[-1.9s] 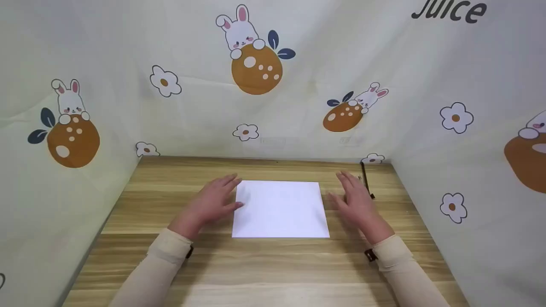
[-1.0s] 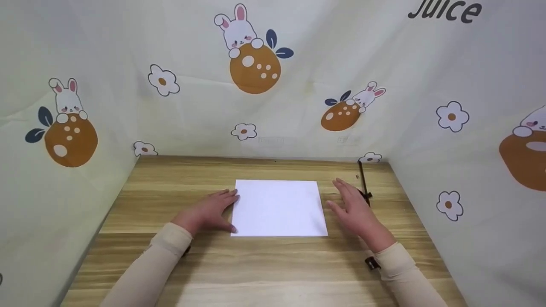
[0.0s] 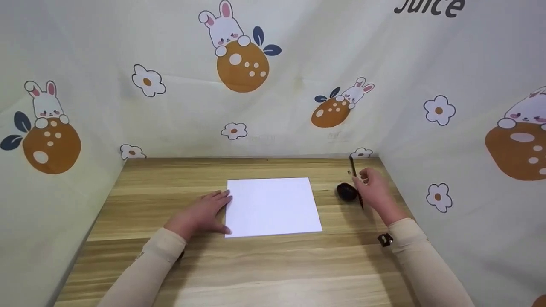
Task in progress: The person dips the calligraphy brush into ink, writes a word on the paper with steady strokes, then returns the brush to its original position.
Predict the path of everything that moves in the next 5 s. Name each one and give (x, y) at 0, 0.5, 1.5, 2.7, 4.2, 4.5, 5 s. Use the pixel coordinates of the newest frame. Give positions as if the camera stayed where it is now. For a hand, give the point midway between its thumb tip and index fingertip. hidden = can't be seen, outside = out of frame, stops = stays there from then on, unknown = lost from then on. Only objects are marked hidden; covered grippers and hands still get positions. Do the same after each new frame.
dark calligraphy brush: (357, 182) (357, 183) (357, 183) (363, 173) (370, 166) stops
right hand: (353, 179) (356, 181) (354, 186) (358, 175) (362, 171) stops

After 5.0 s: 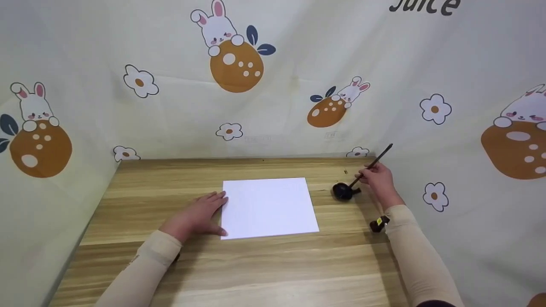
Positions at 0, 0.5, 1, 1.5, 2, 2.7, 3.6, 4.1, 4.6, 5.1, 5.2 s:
dark calligraphy brush: (369, 167) (369, 164) (366, 162) (366, 161) (366, 160) (370, 158) (373, 155) (352, 154) (319, 156) (292, 159) (287, 160)
right hand: (358, 171) (362, 168) (360, 165) (361, 163) (361, 162) (364, 159) (367, 156) (345, 157) (312, 158) (285, 163) (279, 164)

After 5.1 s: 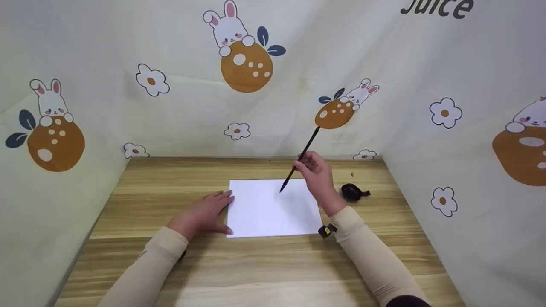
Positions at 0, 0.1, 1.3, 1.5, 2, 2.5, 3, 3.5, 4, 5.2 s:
dark calligraphy brush: (299, 159) (294, 160) (254, 165) (252, 166) (248, 168) (246, 170) (244, 173) (243, 175) stops
right hand: (292, 164) (286, 165) (246, 171) (244, 172) (240, 174) (239, 176) (237, 179) (236, 180) stops

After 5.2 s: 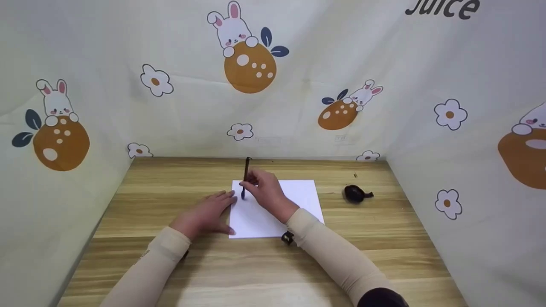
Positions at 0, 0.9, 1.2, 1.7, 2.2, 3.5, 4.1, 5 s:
dark calligraphy brush: (245, 178) (245, 180) (244, 182) (244, 184) (244, 188) (243, 195) (244, 197) (253, 175)
right hand: (238, 184) (238, 187) (238, 189) (238, 192) (238, 195) (236, 202) (237, 204) (245, 181)

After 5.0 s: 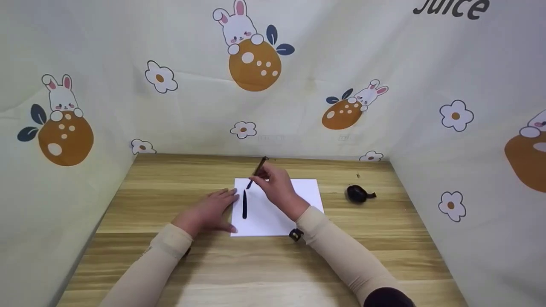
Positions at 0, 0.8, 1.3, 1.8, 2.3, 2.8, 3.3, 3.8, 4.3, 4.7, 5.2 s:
dark calligraphy brush: (256, 173) (254, 175) (254, 177) (256, 179) (257, 181) (258, 183) (260, 185) stops
right hand: (248, 179) (247, 181) (246, 183) (248, 185) (250, 188) (250, 190) (251, 192) (252, 195) stops

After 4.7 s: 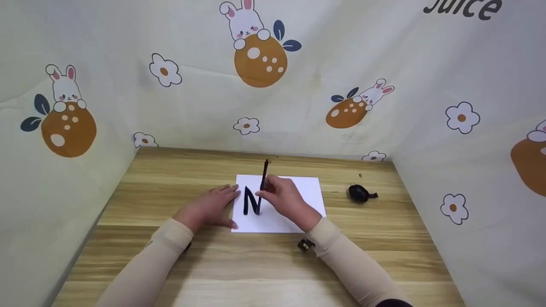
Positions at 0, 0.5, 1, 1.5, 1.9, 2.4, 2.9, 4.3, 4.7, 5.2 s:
dark calligraphy brush: (262, 186) (263, 185) (263, 183) (263, 178) (262, 174) (260, 171) (260, 170) (259, 165) (260, 162) (261, 159)
right hand: (255, 194) (255, 194) (256, 192) (255, 186) (254, 182) (252, 180) (252, 179) (252, 172) (253, 168) (254, 165)

